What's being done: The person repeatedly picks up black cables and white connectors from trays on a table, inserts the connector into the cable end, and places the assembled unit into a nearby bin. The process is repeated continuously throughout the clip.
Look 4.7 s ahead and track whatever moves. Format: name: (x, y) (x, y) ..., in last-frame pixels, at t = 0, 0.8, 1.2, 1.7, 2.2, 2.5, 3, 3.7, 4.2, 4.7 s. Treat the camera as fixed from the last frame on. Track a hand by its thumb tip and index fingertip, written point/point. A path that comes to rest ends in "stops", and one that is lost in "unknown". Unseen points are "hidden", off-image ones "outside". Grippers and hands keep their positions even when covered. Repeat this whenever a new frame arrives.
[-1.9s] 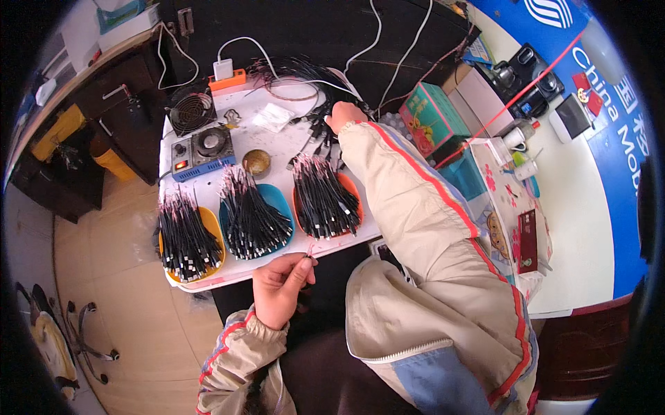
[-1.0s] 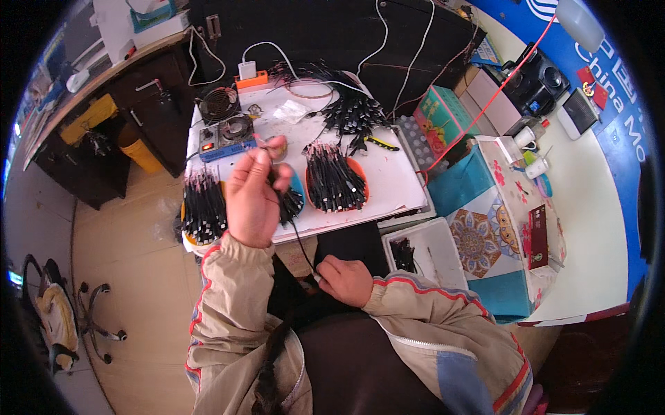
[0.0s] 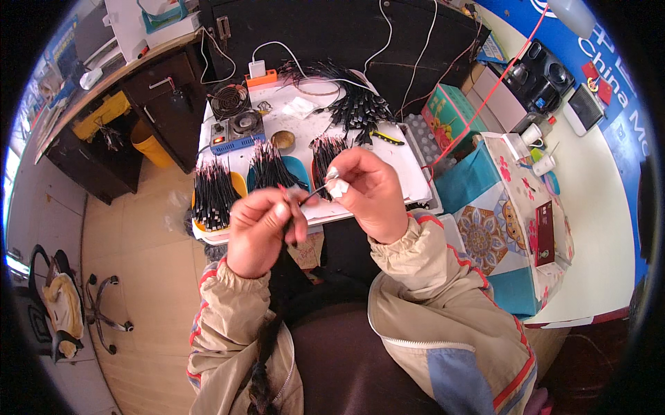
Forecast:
bunch of short black cables: (290, 216) (320, 215) (322, 215) (331, 224) (332, 230) (326, 226) (315, 231) (323, 235) (328, 233) (329, 234)
long black USB cable: (310, 195) (322, 217) hidden hidden hidden hidden hidden hidden hidden hidden
left hand: (283, 204)/(296, 201) (313, 213)/(324, 217) (319, 211)/(328, 218) (327, 225)/(338, 227) (329, 231)/(338, 232) (324, 229)/(331, 231) (311, 231)/(319, 235) (321, 238)/(325, 243) (324, 241)/(323, 230) (325, 243)/(326, 232)
right hand: (329, 187)/(335, 176) (334, 209)/(329, 199) (331, 217)/(340, 211) (340, 214)/(337, 211) (334, 216)/(320, 214) (347, 196)/(338, 208) (367, 185)/(365, 193) (342, 235)/(334, 222) (341, 231)/(338, 234) (337, 233)/(337, 238)

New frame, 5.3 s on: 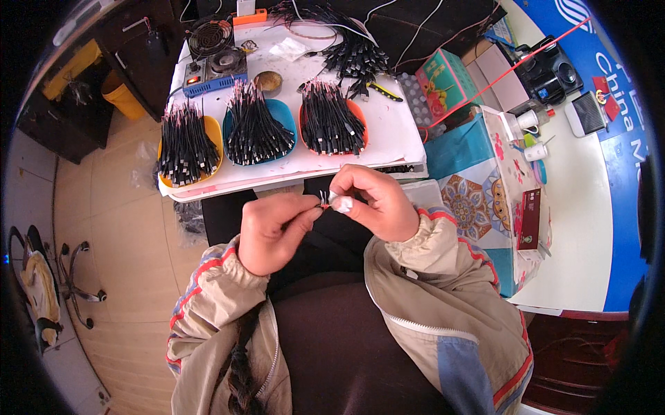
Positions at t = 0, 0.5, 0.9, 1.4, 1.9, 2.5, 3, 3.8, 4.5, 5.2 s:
bunch of short black cables: (321, 205) (315, 215) (314, 221) (325, 218) (321, 221) (316, 209) (315, 214) (324, 219) (273, 67) (259, 81)
left hand: (316, 211)/(317, 206) (310, 213)/(316, 213) (302, 221)/(313, 218) (320, 220)/(326, 218) (312, 221)/(320, 219) (311, 211)/(317, 207) (310, 214)/(320, 213) (313, 218)/(323, 214) (269, 70)/(264, 69) (253, 88)/(252, 90)
right hand: (334, 209)/(337, 199) (333, 215)/(336, 204) (343, 218)/(336, 193) (342, 209)/(334, 215) (335, 222)/(340, 206) (337, 207)/(339, 193) (340, 215)/(338, 204) (336, 225)/(338, 206) (307, 213)/(306, 215) (303, 209)/(301, 208)

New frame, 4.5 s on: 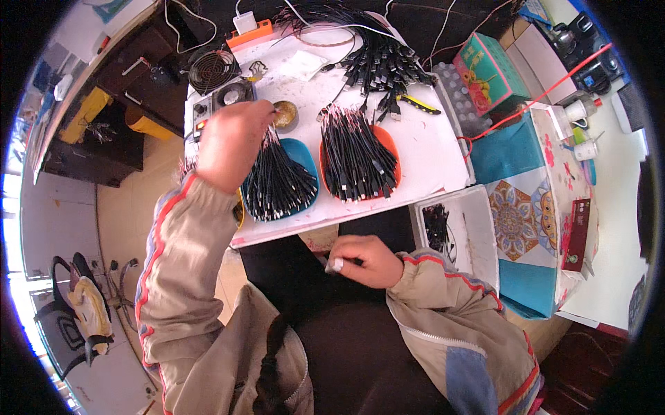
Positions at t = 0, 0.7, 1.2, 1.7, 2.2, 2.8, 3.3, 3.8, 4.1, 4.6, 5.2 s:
bunch of short black cables: (274, 112) (275, 108) (274, 107) (216, 103) (218, 104) (218, 102) (236, 138) (388, 242) (396, 245) (522, 236) (443, 230)
long black USB cable: hidden hidden (239, 254) (226, 252) (222, 255) (219, 254) (241, 259) (368, 282) (431, 288) (498, 288) hidden
left hand: (270, 118)/(265, 116) (270, 118)/(269, 119) (272, 108)/(269, 106) (213, 103)/(210, 100) (215, 105)/(213, 101) (217, 104)/(214, 101) (233, 145)/(229, 142) (395, 231)/(400, 227) (402, 236)/(412, 231) (333, 237)/(339, 229) (226, 204)/(226, 200)
right hand: (335, 265)/(335, 265) (334, 253)/(332, 250) (335, 252)/(334, 251) (335, 254)/(336, 254) (335, 251)/(337, 251) (335, 250)/(338, 250) (331, 253)/(329, 252) (371, 282)/(363, 275) (381, 284)/(376, 279) (513, 265)/(511, 266) (439, 235)/(444, 235)

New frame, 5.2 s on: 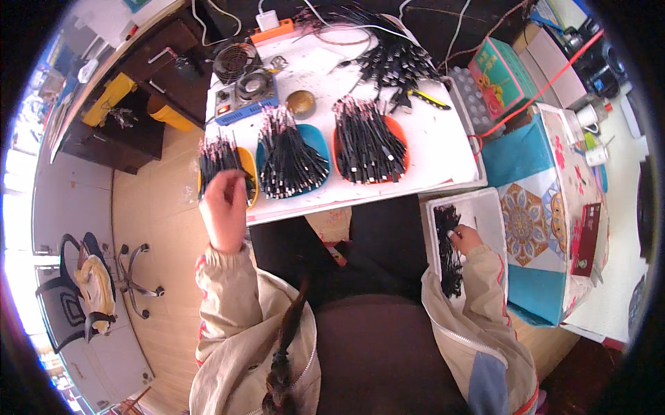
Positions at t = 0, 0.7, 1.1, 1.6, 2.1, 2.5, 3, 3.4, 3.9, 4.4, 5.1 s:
short black cable: hidden hidden (232, 160) (214, 174) (265, 194) (296, 214) (312, 220) (309, 226) (308, 243) (312, 241) (312, 215)
short black cable: hidden hidden (315, 158) (315, 158) (321, 191) (302, 225) hidden hidden hidden hidden hidden
left hand: (241, 180)/(241, 177) (240, 160)/(233, 165) (235, 160)/(229, 166) (207, 160)/(211, 156) (256, 177)/(269, 172) (281, 196)/(299, 188) (309, 212)/(322, 215) (303, 219)/(311, 217) (298, 234)/(310, 249) (304, 240)/(316, 237) (309, 208)/(316, 205)
right hand: (449, 235)/(454, 236) (339, 181)/(347, 177) (309, 150)/(319, 146) (312, 149)/(321, 148) (312, 179)/(319, 174) (313, 233)/(318, 219) (323, 215)/(324, 200) (322, 221)/(322, 217) (321, 232)/(313, 222) (321, 233)/(316, 227) (377, 147)/(383, 141)

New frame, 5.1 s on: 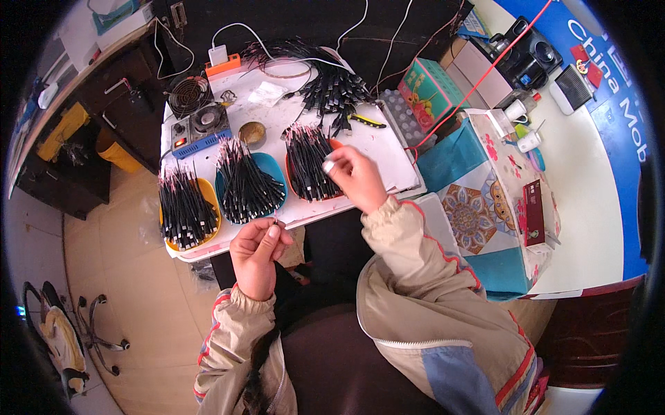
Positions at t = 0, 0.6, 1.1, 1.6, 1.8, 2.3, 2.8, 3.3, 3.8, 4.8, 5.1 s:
short black cable: (279, 232) (288, 231) (304, 233) (320, 222) (315, 225) (326, 232) (307, 233) (290, 227) (262, 163) (305, 224) (307, 228)
short black cable: (325, 169) (328, 180) (303, 209) hidden hidden hidden hidden hidden hidden hidden hidden
long black USB cable: hidden hidden hidden hidden hidden hidden (333, 108) (335, 87) (276, 230) (311, 283) (312, 278)
left hand: (275, 226)/(281, 223) (279, 206)/(287, 202) (298, 211)/(308, 209) (319, 221)/(324, 219) (314, 223)/(322, 220) (323, 232)/(333, 238) (306, 226)/(314, 234) (286, 215)/(297, 220) (249, 136)/(264, 142) (304, 228)/(315, 224) (301, 229)/(313, 228)
right hand: (327, 167)/(331, 161) (330, 177)/(330, 177) (331, 220)/(329, 204) (333, 208)/(333, 206) (332, 207)/(328, 206) (334, 219)/(327, 216) (329, 111)/(337, 114) (341, 99)/(350, 101) (306, 275)/(307, 265) (319, 217)/(317, 211) (326, 221)/(322, 215)

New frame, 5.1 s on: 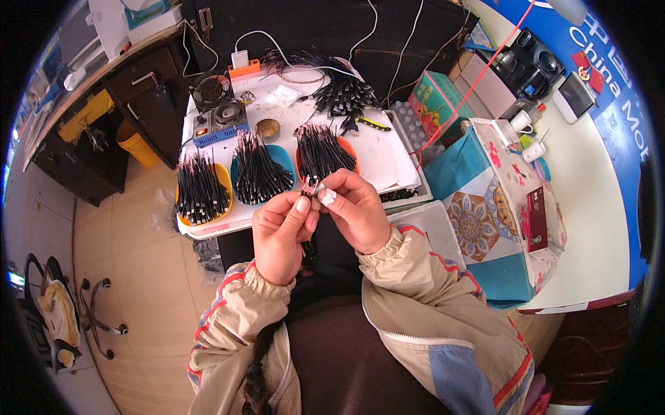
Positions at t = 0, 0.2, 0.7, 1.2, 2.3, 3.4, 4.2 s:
short black cable: (309, 199) (312, 202) (322, 216) (329, 225) (322, 224) (305, 224) (324, 236)
left hand: (303, 199)/(314, 200) (309, 202)/(320, 205) (318, 217)/(331, 223) (325, 227)/(338, 229) (319, 227)/(330, 231) (301, 225)/(311, 233) (318, 238)/(326, 249)
right hand: (326, 194)/(323, 190) (328, 195)/(323, 186) (333, 201)/(324, 199) (333, 211)/(328, 206) (326, 214)/(318, 191) (372, 163)/(365, 172) (338, 238)/(338, 221)

